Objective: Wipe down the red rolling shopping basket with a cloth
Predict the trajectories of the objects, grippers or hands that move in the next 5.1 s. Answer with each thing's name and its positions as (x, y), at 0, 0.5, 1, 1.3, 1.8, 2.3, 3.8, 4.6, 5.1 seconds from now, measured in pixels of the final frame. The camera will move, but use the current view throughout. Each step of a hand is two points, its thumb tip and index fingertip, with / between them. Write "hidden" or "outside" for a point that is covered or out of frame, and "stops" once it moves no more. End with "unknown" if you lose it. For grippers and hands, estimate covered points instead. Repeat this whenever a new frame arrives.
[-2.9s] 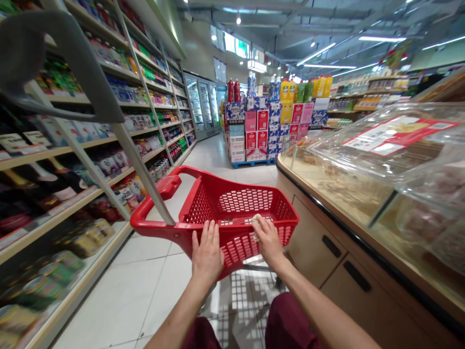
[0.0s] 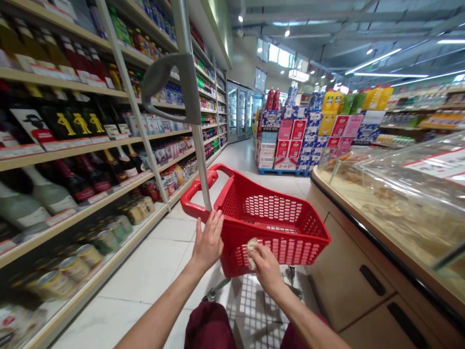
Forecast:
small white cloth: (252, 252) (223, 228) (214, 230) (227, 224) (261, 238) (278, 250) (321, 257) (310, 231) (322, 232)
left hand: (218, 237)/(223, 215) (201, 229)/(204, 207) (199, 231)/(204, 208) (200, 230)/(203, 207) (223, 234)/(228, 214) (227, 234)/(233, 214) (236, 236)/(242, 216) stops
right hand: (253, 253)/(246, 251) (227, 238)/(221, 231) (217, 240)/(212, 234) (231, 238)/(225, 230) (262, 244)/(256, 238) (278, 251)/(271, 247) (325, 258)/(316, 249) (316, 236)/(305, 224) (318, 234)/(307, 224)

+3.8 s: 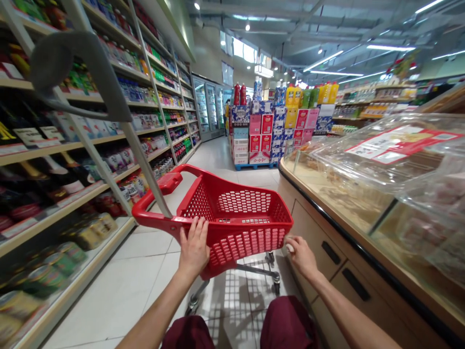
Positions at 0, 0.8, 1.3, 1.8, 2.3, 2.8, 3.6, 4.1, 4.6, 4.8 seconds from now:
small white cloth: (289, 245) (278, 223) (287, 222) (280, 225) (264, 224) (289, 221) (287, 221) (273, 221) (245, 221) (273, 221)
left hand: (203, 244)/(208, 221) (203, 244)/(206, 221) (204, 246)/(206, 223) (207, 248)/(208, 224) (212, 244)/(213, 223) (214, 245)/(213, 224) (214, 250)/(218, 226) stops
right hand: (293, 245)/(285, 238) (283, 227)/(273, 216) (284, 224)/(274, 217) (282, 227)/(273, 219) (273, 228)/(265, 225) (289, 229)/(280, 223) (283, 228)/(274, 218) (277, 230)/(268, 219) (252, 232)/(242, 220) (274, 228)/(263, 216)

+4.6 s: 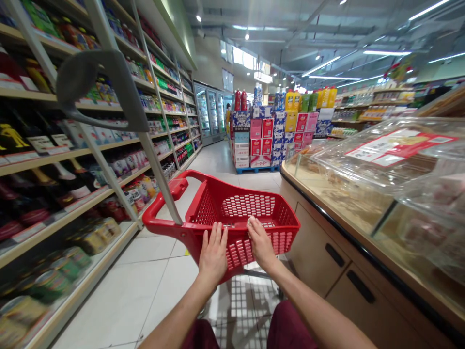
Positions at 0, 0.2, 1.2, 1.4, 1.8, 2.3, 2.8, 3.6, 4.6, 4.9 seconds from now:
small white cloth: (251, 223) (278, 223) (260, 226) (292, 223) (296, 223) (284, 224) (264, 223) (255, 223) (275, 223) (259, 227)
left hand: (225, 250)/(226, 227) (224, 251)/(227, 228) (225, 249)/(226, 228) (227, 249)/(228, 228) (229, 250)/(231, 228) (230, 248)/(232, 228) (233, 250)/(232, 228) (237, 250)/(236, 229) (232, 254)/(235, 230) (234, 254)/(234, 231)
right hand: (258, 234)/(248, 222) (279, 230)/(268, 219) (269, 232)/(259, 226) (290, 231)/(281, 221) (294, 230)/(285, 221) (289, 233)/(281, 223) (275, 234)/(265, 224) (264, 233)/(254, 224) (279, 227)/(270, 219) (267, 234)/(257, 224)

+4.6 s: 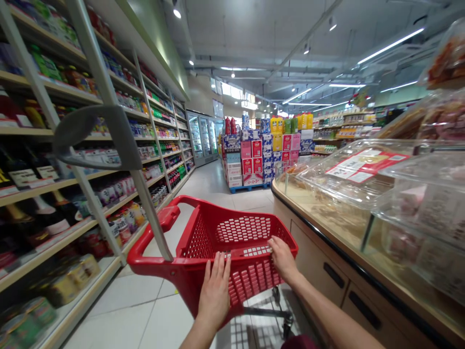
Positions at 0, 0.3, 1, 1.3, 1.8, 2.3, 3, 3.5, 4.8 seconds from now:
red rolling shopping basket cart: (224, 252) (224, 254) (226, 272) (229, 279) (226, 278) (228, 279) (227, 272) (228, 275) (233, 270)
small white cloth: (270, 245) (254, 252) (291, 259) (295, 265) (292, 261) (274, 268) (223, 285) (217, 279) (198, 275)
left hand: (227, 287)/(229, 258) (229, 287)/(229, 259) (222, 310)/(227, 275) (220, 318)/(228, 279) (224, 320)/(228, 281) (241, 318)/(243, 280) (220, 280)/(226, 276) (211, 291)/(221, 277) (193, 284)/(205, 267)
right hand: (275, 250)/(265, 242) (262, 259)/(252, 249) (292, 265)/(283, 253) (295, 271)/(283, 259) (293, 267)/(283, 255) (281, 274)/(272, 261) (273, 276)/(266, 266) (275, 282)/(267, 273) (274, 273)/(269, 273)

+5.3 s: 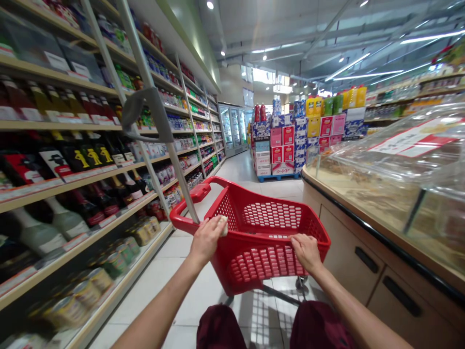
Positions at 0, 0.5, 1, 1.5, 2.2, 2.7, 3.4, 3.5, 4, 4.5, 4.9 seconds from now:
red rolling shopping basket cart: (254, 233) (250, 234) (248, 235) (249, 234) (246, 232) stops
small white cloth: (223, 226) (218, 227) (214, 227) (222, 227) (236, 231) (267, 235) (307, 232) (298, 231) (283, 236) (300, 233) (299, 233)
left hand: (220, 230)/(229, 221) (214, 231)/(222, 220) (207, 233)/(215, 221) (217, 232)/(224, 221) (226, 239)/(229, 229) (230, 234)/(232, 229) (230, 235)/(232, 227) (234, 238)/(237, 228) (258, 255)/(262, 237) (260, 262)/(264, 239) (264, 262)/(265, 239)
right hand: (292, 237)/(287, 241) (289, 238)/(284, 242) (290, 241)/(283, 243) (291, 239)/(284, 243) (235, 238)/(231, 230) (277, 240)/(268, 234) (306, 239)/(296, 231) (304, 235)/(295, 228) (285, 241)/(281, 231) (310, 244)/(297, 234) (309, 246)/(298, 231)

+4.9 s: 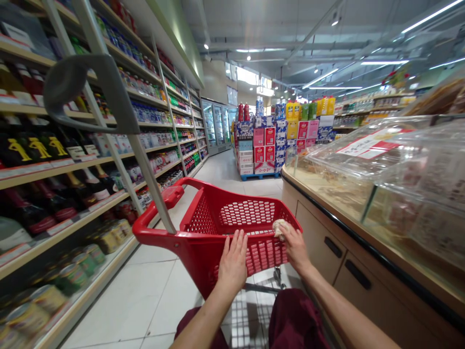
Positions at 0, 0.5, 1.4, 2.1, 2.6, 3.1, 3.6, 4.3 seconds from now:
red rolling shopping basket cart: (227, 233) (226, 232) (225, 232) (226, 235) (228, 234) (235, 234) (239, 234) (240, 233)
small white cloth: (278, 228) (292, 227) (274, 226) (273, 227) (191, 224) (201, 264) (183, 180) (184, 203)
left hand: (245, 259)/(247, 236) (245, 259)/(247, 235) (246, 256)/(247, 235) (198, 246)/(196, 223) (181, 248)/(181, 225) (170, 239)/(172, 221) (175, 236)/(179, 220) (183, 236)/(186, 220)
right hand: (287, 240)/(277, 227) (293, 237)/(285, 225) (280, 238)/(271, 226) (278, 234)/(267, 224) (197, 238)/(187, 226) (207, 274)/(194, 268) (191, 192)/(178, 179) (198, 212)/(185, 207)

